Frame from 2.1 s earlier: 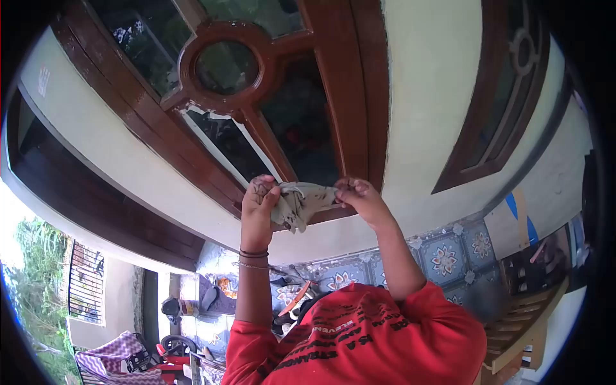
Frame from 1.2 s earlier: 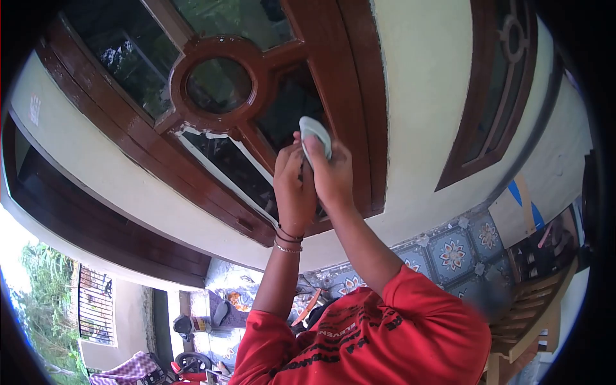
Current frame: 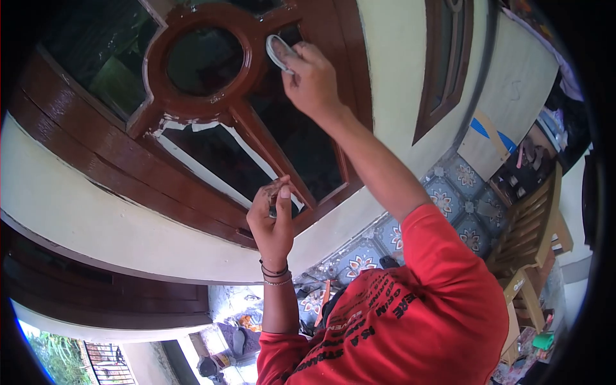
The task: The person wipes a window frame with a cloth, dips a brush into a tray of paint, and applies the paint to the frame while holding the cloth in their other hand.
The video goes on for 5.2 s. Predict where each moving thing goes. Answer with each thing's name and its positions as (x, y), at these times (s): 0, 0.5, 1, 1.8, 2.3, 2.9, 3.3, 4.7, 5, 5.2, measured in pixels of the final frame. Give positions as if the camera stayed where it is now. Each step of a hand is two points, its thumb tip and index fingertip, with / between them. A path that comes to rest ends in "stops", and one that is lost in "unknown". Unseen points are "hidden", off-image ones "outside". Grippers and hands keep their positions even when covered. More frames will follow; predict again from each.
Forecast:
pale green stained cloth: (278, 52) (276, 72) (259, 105) (346, 182) (320, 135) (306, 77) (324, 124) (349, 214) (343, 235) (337, 249)
left hand: (285, 189)/(289, 187) (291, 195)/(295, 194) (282, 227)/(281, 217) (330, 184)/(329, 176) (318, 119)/(308, 118) (308, 92)/(313, 79) (328, 139)/(329, 129) (341, 209)/(342, 207) (333, 234)/(335, 225) (322, 255)/(321, 251)
right hand: (289, 64)/(280, 48) (288, 86)/(274, 69) (273, 119)/(261, 101) (344, 180)/(336, 178) (361, 163)/(357, 168) (368, 151)/(365, 157) (368, 160)/(365, 166) (379, 195)/(377, 198) (352, 245)/(350, 244) (354, 249)/(355, 249)

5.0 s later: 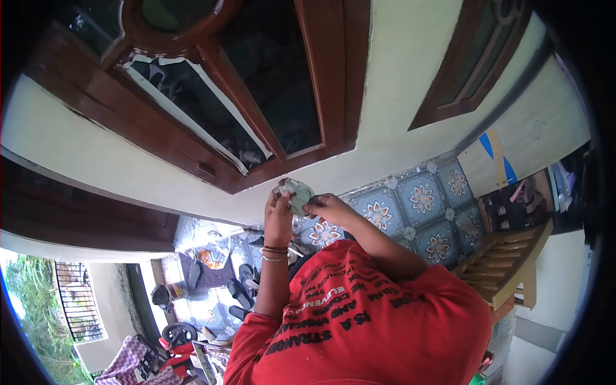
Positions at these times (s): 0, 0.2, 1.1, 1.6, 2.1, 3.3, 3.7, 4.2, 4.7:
pale green stained cloth: (296, 195) (286, 207) (300, 180) (291, 165) (305, 167) (310, 146) (306, 122) (274, 58) (264, 8)
left hand: (284, 191)/(290, 183) (269, 209)/(269, 204) (292, 189)/(286, 186) (289, 163)/(280, 156) (292, 164)/(287, 159) (297, 153)/(298, 156) (286, 130)/(290, 131) (255, 83)/(248, 80) (250, 48)/(241, 45)
right hand: (303, 208)/(303, 206) (303, 212)/(305, 213) (317, 167)/(312, 167) (305, 166)/(297, 171) (315, 159)/(310, 157) (307, 150)/(309, 145) (300, 126)/(303, 119) (277, 57)/(280, 50) (262, 14)/(268, 5)

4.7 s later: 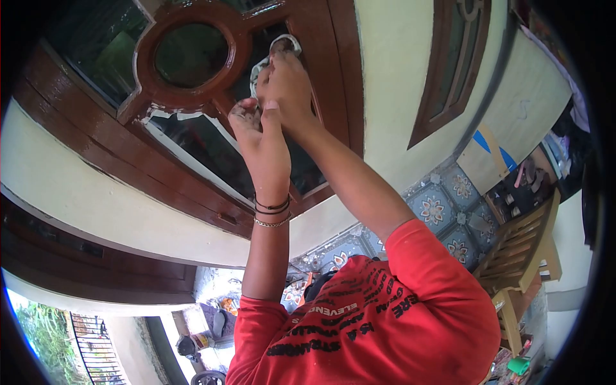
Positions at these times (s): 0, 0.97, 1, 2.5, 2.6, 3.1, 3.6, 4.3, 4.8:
pale green stained cloth: (269, 60) (258, 74) (256, 77) (297, 82) (302, 100) (322, 168) (325, 187) (310, 205) (317, 204)
left hand: (270, 101)/(258, 99) (270, 132)/(270, 128) (270, 135)/(269, 131) (265, 142)/(267, 136) (274, 153)/(276, 149) (297, 192)/(303, 192) (306, 200)/(311, 200) (288, 210)/(280, 198) (303, 209)/(303, 199)
right hand: (270, 66)/(273, 56) (266, 97)/(255, 79) (265, 100)/(254, 83) (283, 100)/(297, 79) (288, 117)/(302, 98) (309, 178)/(320, 165) (315, 193)/(323, 190) (328, 202)/(325, 202) (327, 195)/(317, 189)

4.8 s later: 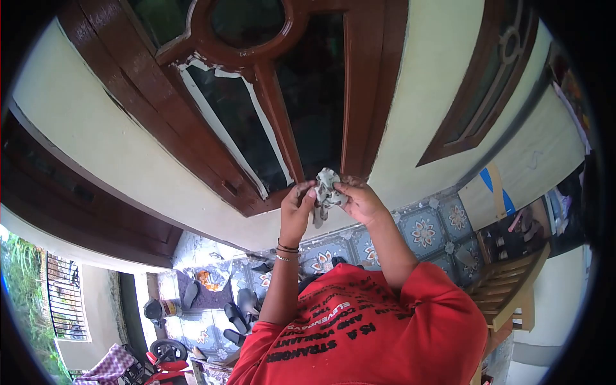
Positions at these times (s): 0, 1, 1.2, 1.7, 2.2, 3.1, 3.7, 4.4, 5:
pale green stained cloth: (326, 192) (303, 66) (292, 63) (291, 79) (279, 74) (296, 58) (320, 28) (318, 27) (333, 31)
left hand: (312, 193)/(313, 184) (312, 122)/(320, 111) (305, 115)/(316, 108) (319, 127)/(330, 125) (316, 122)/(330, 120) (318, 127)/(325, 117) (334, 104)/(347, 103) stops
right hand: (338, 185)/(329, 178) (304, 86)/(303, 71) (293, 85)/(288, 68) (297, 96)/(287, 85) (282, 85)/(273, 82) (288, 85)/(293, 60) (316, 53)/(315, 29) (314, 52)/(315, 32) (329, 48)/(328, 32)

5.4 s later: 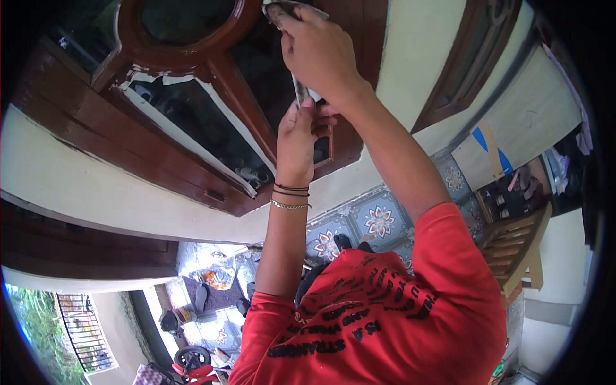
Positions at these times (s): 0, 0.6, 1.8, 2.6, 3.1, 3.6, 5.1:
pale green stained cloth: (298, 67) (252, 114) (363, 140) (332, 178) (320, 84) (304, 1) (244, 68)
left hand: (305, 98)/(322, 101) (257, 158)/(265, 150) (361, 129)/(341, 100) (318, 147)/(328, 119) (318, 100)/(309, 84) (309, 59)/(306, 39) (282, 114)/(284, 98)
right hand: (286, 30)/(274, 11) (259, 97)/(250, 79) (380, 168)/(343, 171) (346, 166)/(344, 176) (321, 106)/(319, 88) (297, 20)/(301, 25) (262, 94)/(263, 84)

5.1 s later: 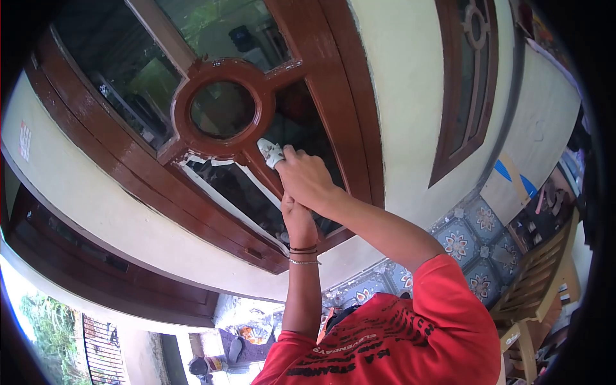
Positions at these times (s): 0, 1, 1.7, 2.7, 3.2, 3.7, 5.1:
pale green stained cloth: (270, 153) (279, 146) (314, 129) (353, 231) (379, 284) (351, 271) hidden
left hand: (302, 188)/(303, 174) (307, 184)/(306, 174) (321, 178)/(327, 168) (321, 355)/(318, 354) (334, 355)/(333, 355) (322, 333)/(323, 331) outside
right hand: (286, 173)/(285, 165) (291, 169)/(291, 160) (311, 150)/(316, 149) (351, 241)/(353, 242) (373, 285)/(382, 285) (345, 275)/(351, 275) outside/(240, 376)

